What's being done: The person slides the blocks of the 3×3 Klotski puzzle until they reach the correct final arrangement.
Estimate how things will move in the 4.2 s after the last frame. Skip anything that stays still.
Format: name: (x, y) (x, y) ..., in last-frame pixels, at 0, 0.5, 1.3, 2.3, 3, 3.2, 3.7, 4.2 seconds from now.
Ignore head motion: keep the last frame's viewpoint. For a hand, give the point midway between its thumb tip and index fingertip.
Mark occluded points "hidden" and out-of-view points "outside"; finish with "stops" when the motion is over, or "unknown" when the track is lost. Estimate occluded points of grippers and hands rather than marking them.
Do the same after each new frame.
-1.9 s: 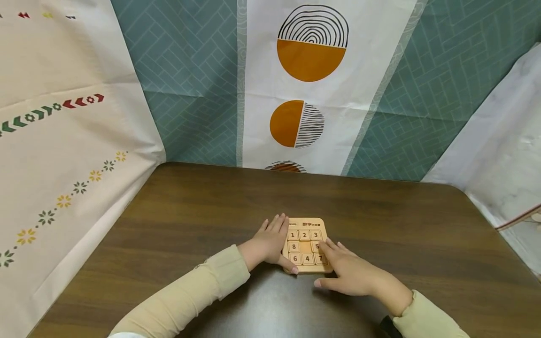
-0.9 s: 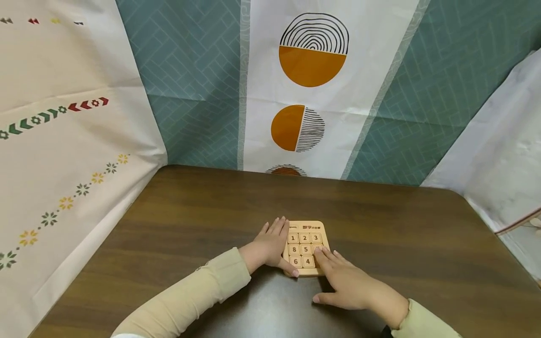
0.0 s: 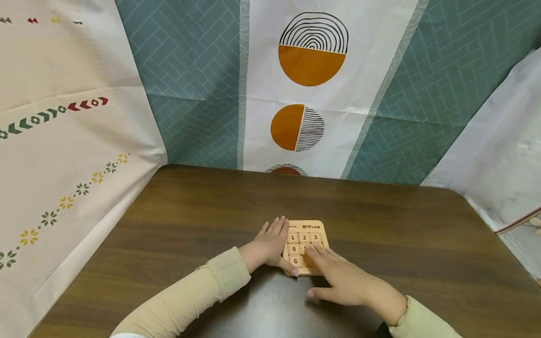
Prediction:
wooden number 5 tile: (306, 249) (307, 260) hidden (307, 260) (319, 259) stops
wooden number 7 tile: (318, 247) (318, 247) (305, 249) stops
wooden number 6 tile: (295, 261) (295, 261) (295, 261) (295, 261) (295, 261) (296, 260) (308, 260) hidden
right hand: (305, 270) (304, 279) (299, 270) (301, 279) (303, 283) (293, 284) (304, 280) (292, 270)

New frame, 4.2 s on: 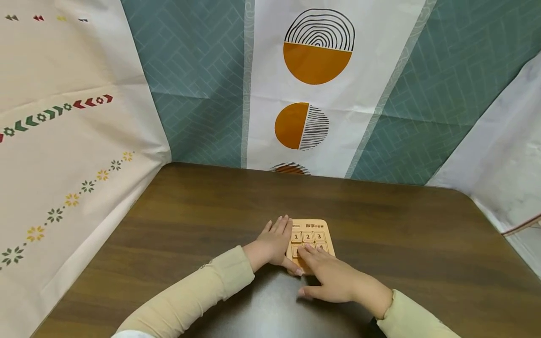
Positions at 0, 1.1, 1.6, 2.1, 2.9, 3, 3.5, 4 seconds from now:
wooden number 5 tile: (324, 260) (324, 260) (324, 260) (323, 256) (321, 250) stops
wooden number 7 tile: (309, 246) (299, 248) (303, 255) stops
wooden number 4 tile: (321, 247) (321, 247) (321, 247) (309, 248) stops
wooden number 6 tile: hidden hidden (312, 260) (312, 260) (312, 260) (312, 260) (320, 261) (324, 259)
right hand: (295, 270) (291, 267) (318, 265) (311, 268) (313, 272) (310, 275) (314, 283) (301, 283)

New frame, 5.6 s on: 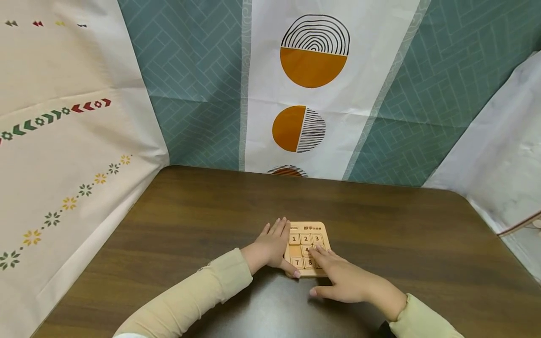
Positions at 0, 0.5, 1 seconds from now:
wooden number 4 tile: (307, 250) (296, 250) (295, 250)
right hand: (306, 269) (293, 269) unknown

